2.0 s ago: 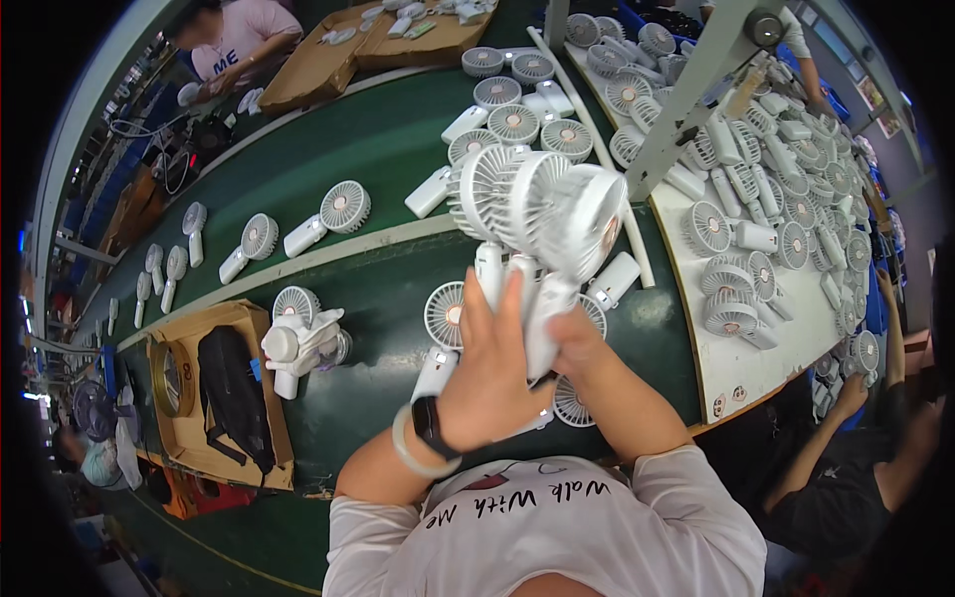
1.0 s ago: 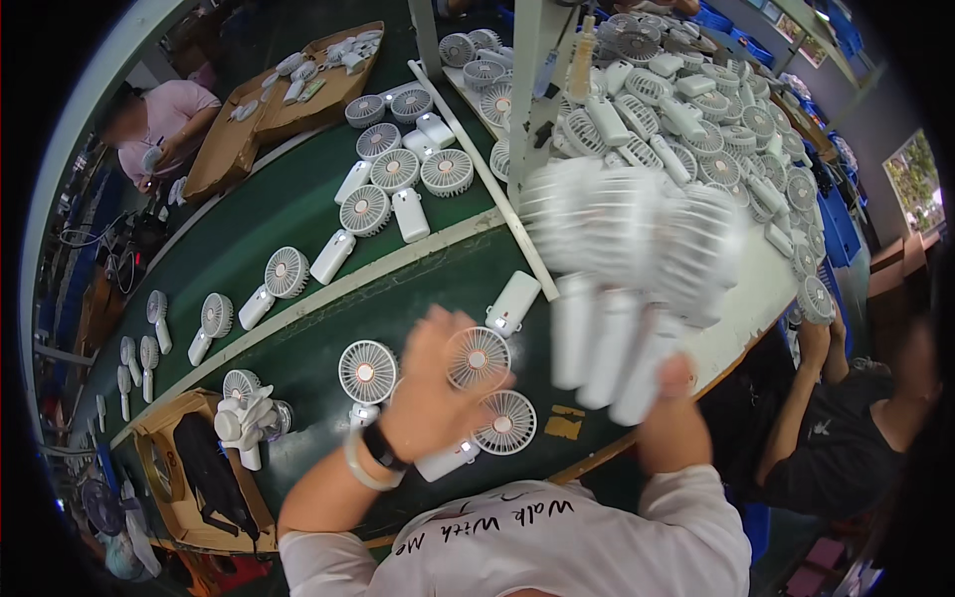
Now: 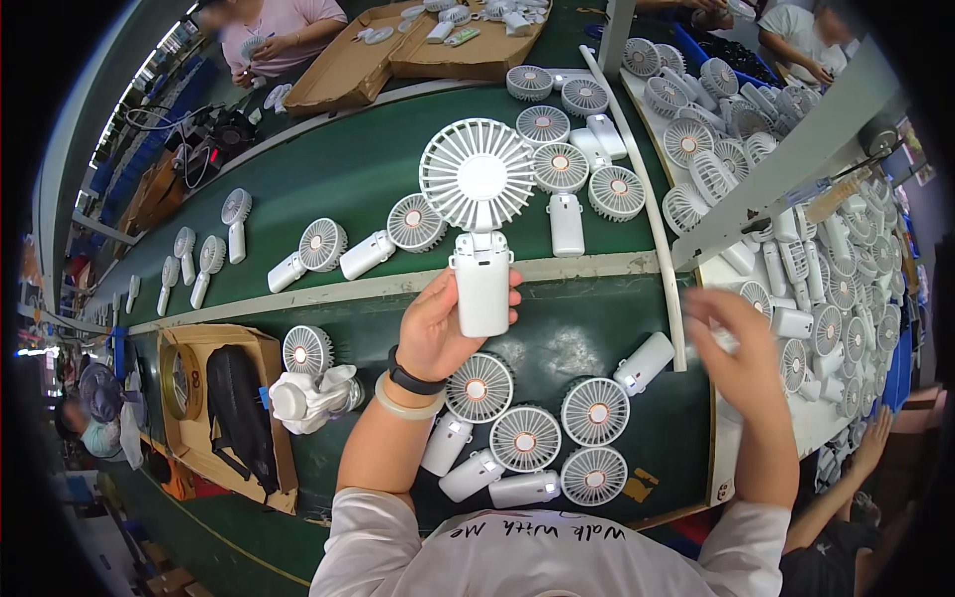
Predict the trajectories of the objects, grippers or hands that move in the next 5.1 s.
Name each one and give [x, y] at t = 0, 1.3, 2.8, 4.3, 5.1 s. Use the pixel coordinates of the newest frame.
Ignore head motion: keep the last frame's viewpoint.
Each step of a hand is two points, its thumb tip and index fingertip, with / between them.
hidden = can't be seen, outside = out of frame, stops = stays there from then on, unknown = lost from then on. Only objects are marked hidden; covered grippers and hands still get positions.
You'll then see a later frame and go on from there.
white handheld fan: [479, 221] [436, 235] [425, 251] [388, 257] [397, 275]
white handheld fan: [609, 179] [576, 212] [545, 204] [431, 224] [446, 241]
white handheld fan: [400, 233] [400, 233] [400, 233] [545, 208] [519, 212]
left hand: [450, 277]/[493, 255] [465, 285]/[446, 233] [493, 317]/[489, 242] [425, 339]/[453, 246] [467, 347]/[490, 256]
right hand: [695, 326]/[695, 296] [584, 264]/[589, 203] [548, 257]/[544, 212] [549, 263]/[542, 217] [529, 275]/[541, 219]

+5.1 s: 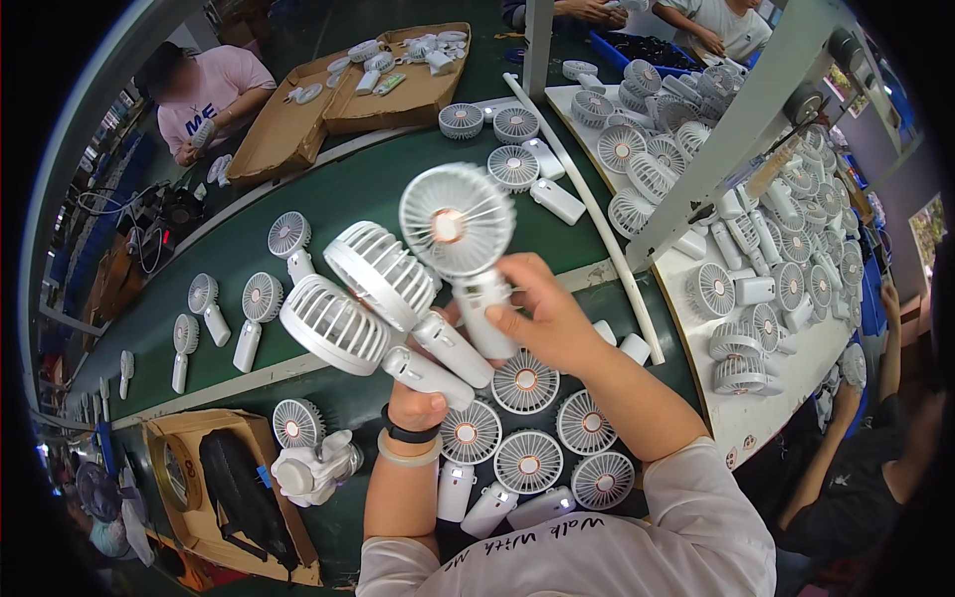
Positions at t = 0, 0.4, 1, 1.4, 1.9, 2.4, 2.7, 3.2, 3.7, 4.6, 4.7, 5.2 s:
white handheld fan: [369, 343] [481, 313] [640, 423] hidden hidden hidden hidden hidden hidden hidden hidden hidden
white handheld fan: [406, 301] [528, 306] [668, 423] hidden hidden hidden hidden hidden hidden hidden hidden hidden
white handheld fan: [466, 257] [580, 315] [698, 422] hidden hidden hidden hidden hidden hidden hidden hidden hidden
white handheld fan: [289, 322] [289, 322] [470, 247] [493, 240] [467, 305] [431, 313] [420, 315] [421, 337] [395, 341] [409, 342] [410, 352] [417, 359]
white handheld fan: [530, 181] [530, 181] [530, 181] [530, 181] [530, 181] [539, 180] [516, 201] [526, 269] [527, 283] [524, 294] [516, 302] [528, 295]
left hand: [449, 396]/[449, 305] [540, 480]/[485, 404] [448, 289]/[431, 248] [477, 292]/[523, 272] [505, 352]/[481, 302] [465, 348]/[450, 311] [456, 350]/[434, 307] [467, 382]/[454, 337] [456, 377]/[431, 333] [444, 375]/[430, 342] [420, 382]/[435, 351] [413, 398]/[447, 341]
right hand: [489, 315]/[488, 260] [616, 327]/[502, 315] [707, 487]/[647, 443] [819, 265]/[812, 271] [786, 273]/[796, 254] [566, 202]/[572, 177] [539, 224]/[539, 212] [585, 303]/[514, 317] [562, 310]/[510, 323] [528, 346]/[526, 293] [527, 345]/[526, 293] [527, 348]/[519, 297]

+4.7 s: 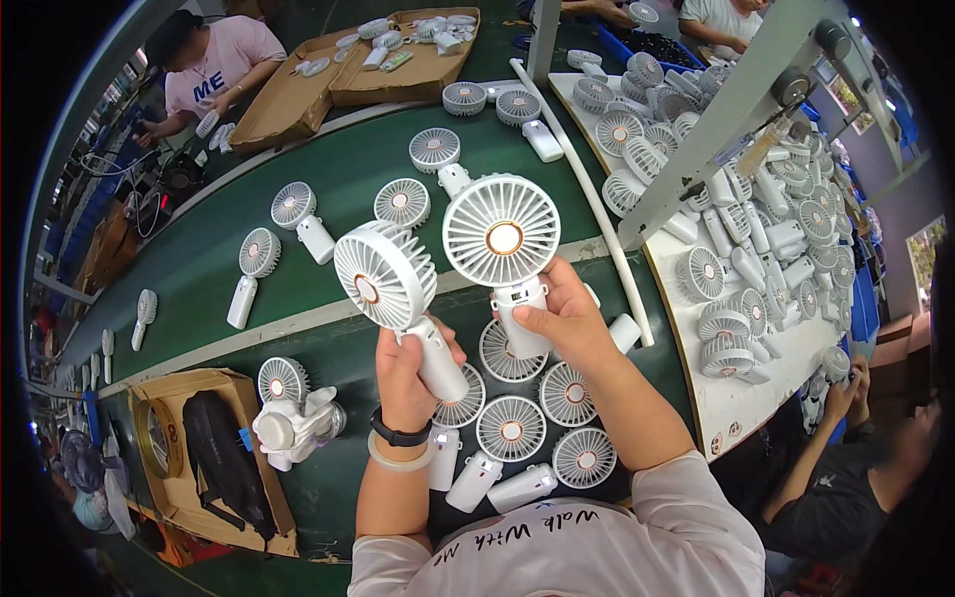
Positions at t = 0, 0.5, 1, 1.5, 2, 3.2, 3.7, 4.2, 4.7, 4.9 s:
white handheld fan: [400, 306] [406, 311] [364, 325] [336, 333] [360, 350] [421, 367] [608, 315] hidden hidden hidden
white handheld fan: [507, 263] [520, 257] [412, 300] [366, 311] [388, 330] [441, 310] [656, 309] hidden hidden hidden
white handheld fan: [400, 207] [400, 207] [400, 207] [400, 207] [473, 200] [504, 272] [734, 340] hidden hidden hidden
white handheld fan: [254, 269] [254, 269] [254, 269] [254, 269] [254, 269] [254, 269] [361, 220] [447, 255] [436, 307] [418, 310]
left hand: [408, 334]/[425, 308] [400, 348]/[437, 296] [347, 327]/[416, 281] [329, 339]/[360, 313] [350, 354]/[402, 325] [483, 411]/[455, 317] [371, 259]/[331, 243] [416, 302]/[462, 277] [478, 345]/[469, 296] [430, 346]/[461, 306]
right hand: [516, 305]/[518, 256] [516, 308]/[511, 259] [492, 360]/[499, 271] [449, 303]/[443, 275] [507, 225]/[487, 226] [506, 383]/[502, 303] [722, 348]/[622, 322] [827, 288]/[807, 283] [800, 304]/[804, 308] [782, 307]/[794, 307]

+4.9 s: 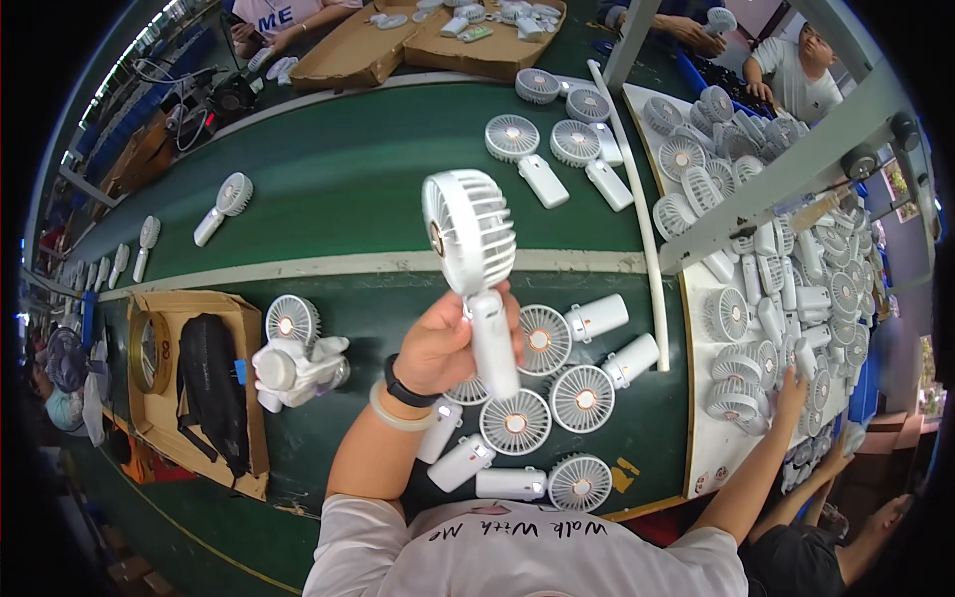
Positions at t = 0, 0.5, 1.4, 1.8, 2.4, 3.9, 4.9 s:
white handheld fan: [477, 276] [452, 293] [447, 223] [436, 224] [446, 219] [423, 249] [417, 243]
white handheld fan: [522, 154] [522, 154] [546, 167] [537, 187] [548, 210] [453, 211] [506, 222]
left hand: [466, 317]/[504, 285] [446, 316]/[485, 329] [481, 280]/[469, 239] [472, 274]/[460, 236] [472, 274]/[455, 238] [441, 296]/[458, 252] [408, 279]/[473, 239]
right hand: [792, 369]/[803, 372] [712, 314]/[721, 281] [558, 209]/[573, 180] [594, 227]/[535, 225] [582, 240]/[535, 219] [466, 272]/[468, 228] [505, 266]/[502, 223]

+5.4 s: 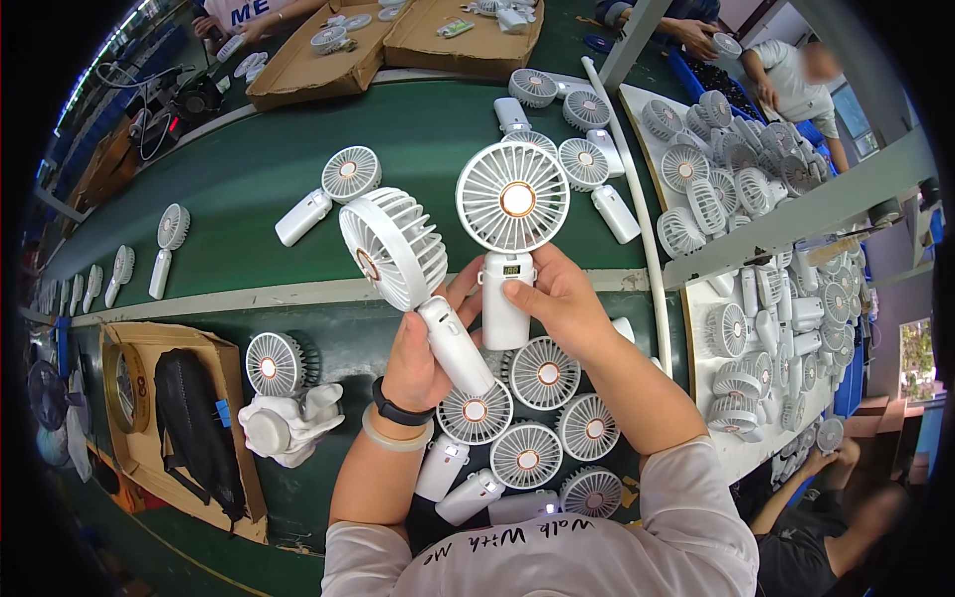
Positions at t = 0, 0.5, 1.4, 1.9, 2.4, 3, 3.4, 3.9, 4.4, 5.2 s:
white handheld fan: [415, 284] [387, 287] [352, 299] [395, 302] [364, 284] [368, 294] [376, 294] [391, 294] [490, 308] [619, 375]
white handheld fan: [510, 236] [433, 261] [384, 267] [437, 256] [387, 249] [403, 251] [418, 253] [434, 256] [519, 200] [656, 385]
white handheld fan: [519, 133] [521, 140] [432, 250] [432, 250] [432, 250] [534, 241] [542, 263] [549, 254] [570, 275] [702, 391]
left hand: [402, 311]/[460, 263] [360, 307]/[437, 263] [339, 301]/[413, 260] [413, 333]/[452, 255] [413, 300]/[424, 261] [407, 337]/[424, 267] [414, 339]/[433, 267] [430, 346]/[446, 270] [542, 401]/[518, 305] [609, 497]/[653, 471]
right hand: [500, 292]/[493, 247] [494, 184]/[509, 136] [459, 241]/[443, 215] [456, 362]/[481, 279] [493, 232]/[502, 213] [592, 258]/[535, 273] [548, 309]/[533, 270] [546, 307]/[540, 263] [517, 418]/[530, 297] [701, 446]/[643, 388]

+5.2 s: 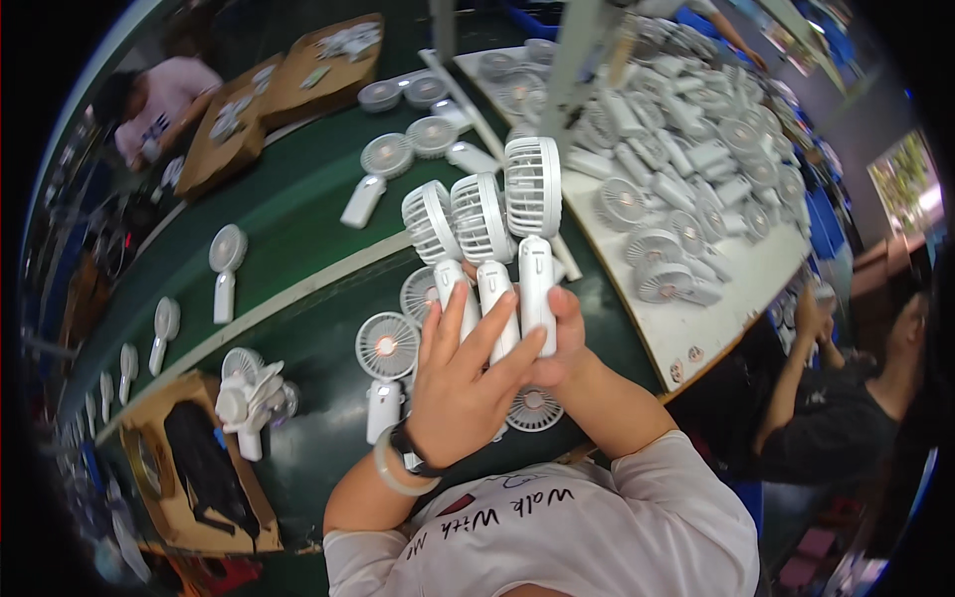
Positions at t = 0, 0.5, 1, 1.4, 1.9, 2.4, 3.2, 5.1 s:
white handheld fan: [435, 398] [435, 398] [438, 394] [388, 381] [323, 402] [296, 380] [164, 470] [279, 292]
white handheld fan: [386, 367] [386, 367] [386, 367] [386, 367] [386, 367] [396, 352] [347, 374] [347, 374]
clear bottle wrapped with white cloth: [254, 398] [254, 398] [254, 398] [254, 398] [254, 398] [254, 398] [250, 403] [247, 442]
left hand: [517, 385]/[533, 337] [428, 455]/[396, 421] [434, 445]/[413, 405] [392, 441]/[413, 406] [353, 455]/[364, 411] [320, 413]/[322, 377] [185, 494]/[177, 448] [313, 311]/[297, 289]
right hand: [566, 291]/[488, 266] [761, 255]/[757, 257] [781, 262]/[781, 264] [734, 275]/[744, 250] [466, 394]/[448, 380] [397, 412]/[388, 390] [268, 422]/[238, 391] [357, 228]/[363, 201]

